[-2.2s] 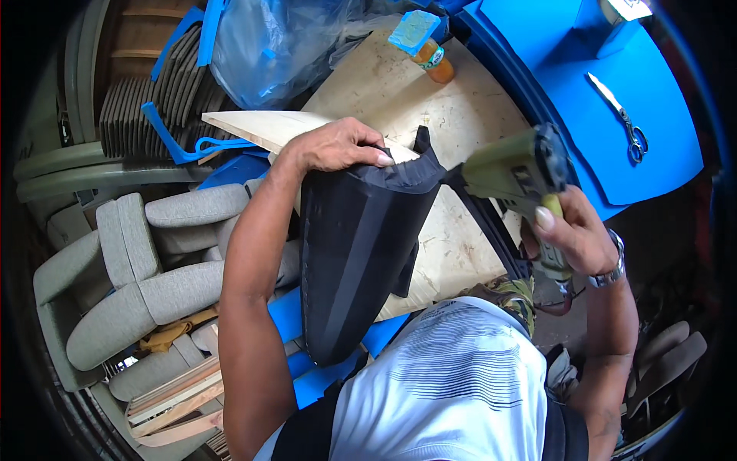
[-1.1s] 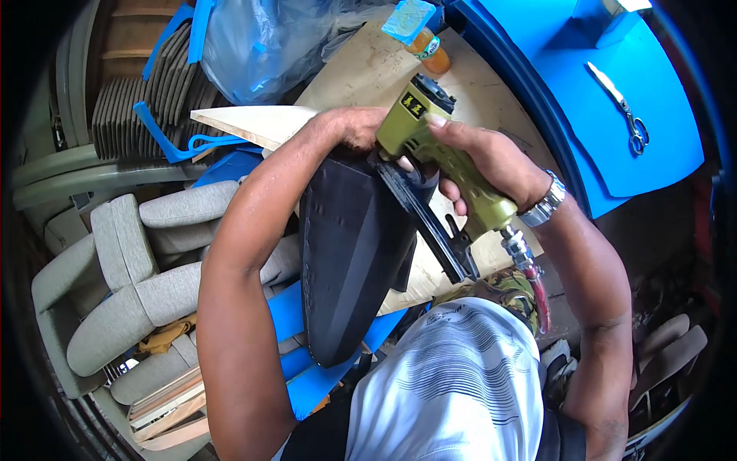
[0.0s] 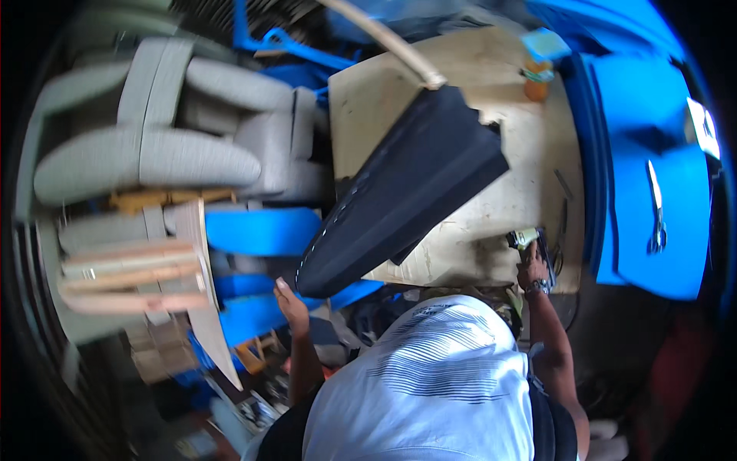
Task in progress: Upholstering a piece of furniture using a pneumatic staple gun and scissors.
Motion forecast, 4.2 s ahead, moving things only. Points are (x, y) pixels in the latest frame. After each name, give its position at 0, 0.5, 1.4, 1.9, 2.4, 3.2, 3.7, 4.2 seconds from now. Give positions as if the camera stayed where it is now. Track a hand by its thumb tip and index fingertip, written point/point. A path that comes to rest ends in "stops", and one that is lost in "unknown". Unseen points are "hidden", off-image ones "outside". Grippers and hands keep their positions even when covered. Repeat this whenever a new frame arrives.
green pneumatic staple gun: (530, 245) (515, 262) stops
black fabric-covered wooden furniture panel: (403, 184) (412, 193) (343, 244) (314, 244) (414, 258) (418, 279) (395, 220) (393, 229)
left hand: (281, 281)/(281, 276) (314, 289)/(324, 266) (429, 247)/(401, 229) (372, 273)/(383, 268) (368, 245)/(391, 237) (367, 248)/(384, 251) (309, 211)/(325, 211) (369, 187)/(358, 202)
right hand: (519, 265)/(534, 241) (505, 93)/(512, 98) (472, 157)/(471, 147) (328, 265)/(307, 230) (373, 319)/(355, 296) (377, 341)/(406, 301) (546, 229)/(565, 209) (522, 229)/(528, 220)

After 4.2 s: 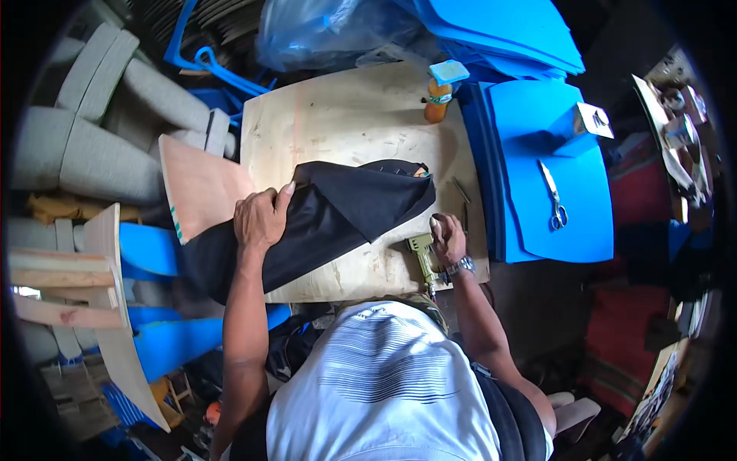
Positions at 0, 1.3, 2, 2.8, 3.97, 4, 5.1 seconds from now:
green pneumatic staple gun: (425, 257) (425, 257) (425, 257) (425, 257) (422, 252) (422, 251) (203, 275)
black fabric-covered wooden furniture panel: (311, 225) (259, 242) (242, 261) (243, 262) (296, 228) (295, 226) (251, 251)
left hand: (290, 183)/(276, 203) (202, 241)/(202, 246) (200, 243)/(192, 234) (203, 248)/(198, 244) (187, 246)/(189, 250) (187, 246)/(189, 250) (205, 230)/(210, 237)
right hand: (428, 224)/(432, 217) (289, 191)/(274, 170) (211, 241)/(211, 230) (218, 240)/(216, 232) (419, 275)/(425, 265) (420, 272)/(430, 264) (212, 288)/(248, 282)

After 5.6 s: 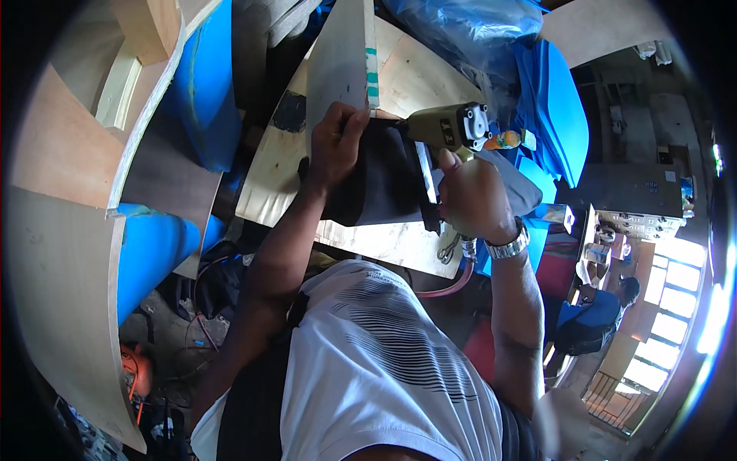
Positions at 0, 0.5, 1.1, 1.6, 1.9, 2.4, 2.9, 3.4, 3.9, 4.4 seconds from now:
green pneumatic staple gun: (449, 148) (444, 150) (427, 151) (424, 190) (417, 249) (431, 277) (429, 272) (406, 233) (426, 238) (426, 238)
black fabric-covered wooden furniture panel: (391, 173) (395, 176) (388, 180) (393, 185) (410, 169) (419, 185) (439, 183) (464, 199) (467, 194) (528, 211)
left hand: (364, 110)/(357, 121) (361, 104)/(357, 118) (359, 97)/(357, 112) (359, 96)/(360, 105) (360, 102)/(360, 98) (332, 175)/(313, 156) (322, 196)/(298, 174) (412, 170)/(416, 136) (484, 152)/(461, 154) (536, 191)/(546, 177)
right hand: (438, 155)/(443, 162) (456, 160)/(460, 195) (434, 158)/(458, 183) (423, 220)/(450, 206) (426, 274)/(426, 233) (416, 286)/(423, 291) (414, 280)/(415, 278) (393, 247)/(402, 227) (504, 224)/(486, 213) (508, 226)/(519, 218)

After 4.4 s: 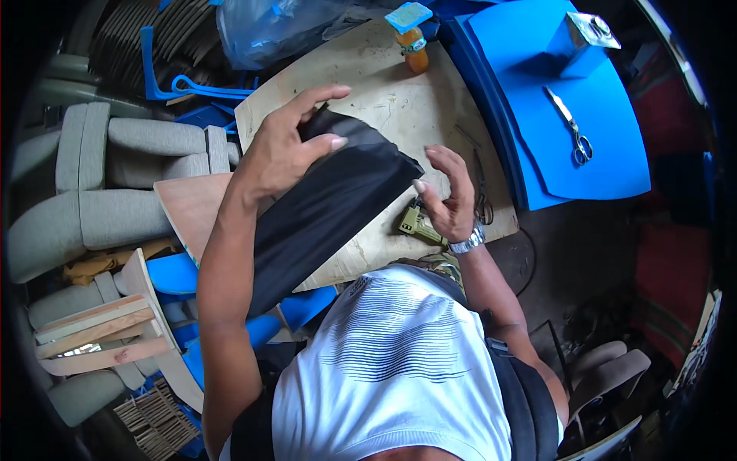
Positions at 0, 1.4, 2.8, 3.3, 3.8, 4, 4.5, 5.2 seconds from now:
black fabric-covered wooden furniture panel: (311, 207) (277, 220) (308, 223) (288, 224) (276, 228) (276, 227) (278, 218) (322, 208)
left hand: (336, 142)/(344, 95) (371, 107)/(365, 113) (282, 216)/(272, 221) (380, 128)/(366, 124) (372, 119)/(365, 119) (367, 130)/(360, 132) (351, 129)/(343, 132) (361, 135)/(351, 129)
right hand: (415, 182)/(427, 153) (393, 126)/(396, 119) (404, 109)/(388, 107) (409, 84)/(401, 82) (379, 94)/(373, 86) (408, 115)/(402, 99) (371, 142)/(364, 123) (389, 141)/(389, 124)

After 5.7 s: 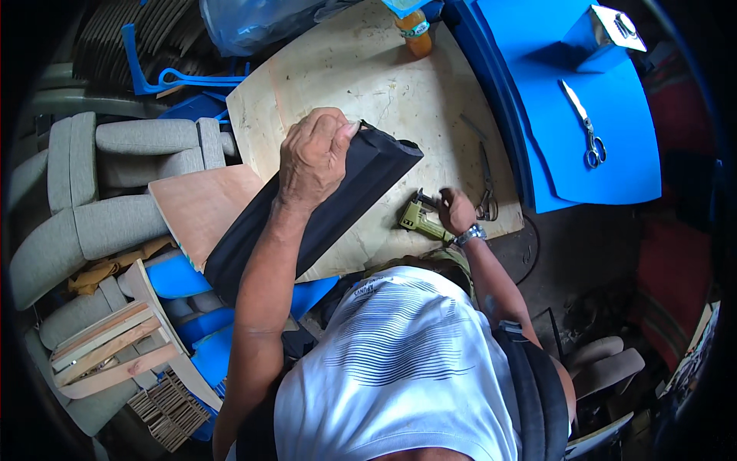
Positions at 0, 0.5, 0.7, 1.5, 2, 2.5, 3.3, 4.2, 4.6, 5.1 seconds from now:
green pneumatic staple gun: (426, 219) (429, 217) (433, 215) (385, 186) (371, 184) (474, 259) (506, 209) (499, 168) (497, 179) (472, 213)
black fabric-covered wooden furniture panel: (317, 217) (311, 219) (305, 221) (284, 219) (281, 219) (262, 227) (336, 217) (284, 217) (282, 226) (276, 236)
left hand: (348, 123)/(338, 128) (353, 115)/(342, 120) (364, 111)/(346, 116) (372, 91)/(368, 99) (345, 63)/(356, 68) (363, 98)/(363, 80) (377, 158)/(375, 158) (380, 169)/(374, 139) (389, 157)/(388, 153) (313, 119)/(348, 116)
right hand: (434, 201)/(442, 193) (431, 223)/(433, 220) (430, 234)/(444, 228) (387, 187)/(414, 196) (372, 183)/(405, 192) (476, 264)/(474, 269) (527, 224)/(507, 239) (533, 165)/(490, 188) (520, 201)/(496, 206) (488, 233)/(471, 185)

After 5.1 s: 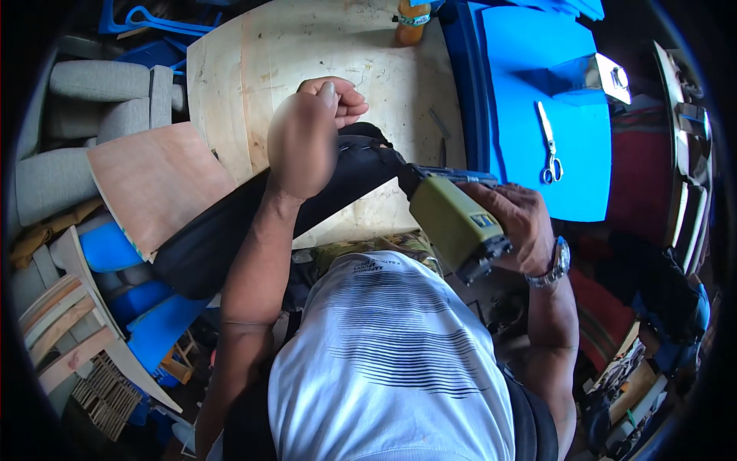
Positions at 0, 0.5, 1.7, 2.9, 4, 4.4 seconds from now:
green pneumatic staple gun: (457, 213) (454, 188) (425, 257) (398, 194) (373, 163) (348, 160)
black fabric-covered wooden furniture panel: (248, 213) (239, 230) (225, 238) (222, 219) (220, 214) (213, 215)
left hand: (320, 87)/(350, 91) (342, 78)/(368, 91) (215, 220)/(206, 217) (295, 147)/(283, 149) (296, 126)/(284, 129) (279, 120)/(274, 122)
right hand: (466, 233)/(461, 188) (474, 203)/(457, 160) (411, 268)/(421, 268) (375, 241)/(411, 220) (349, 181)/(392, 187) (327, 188)/(369, 183)

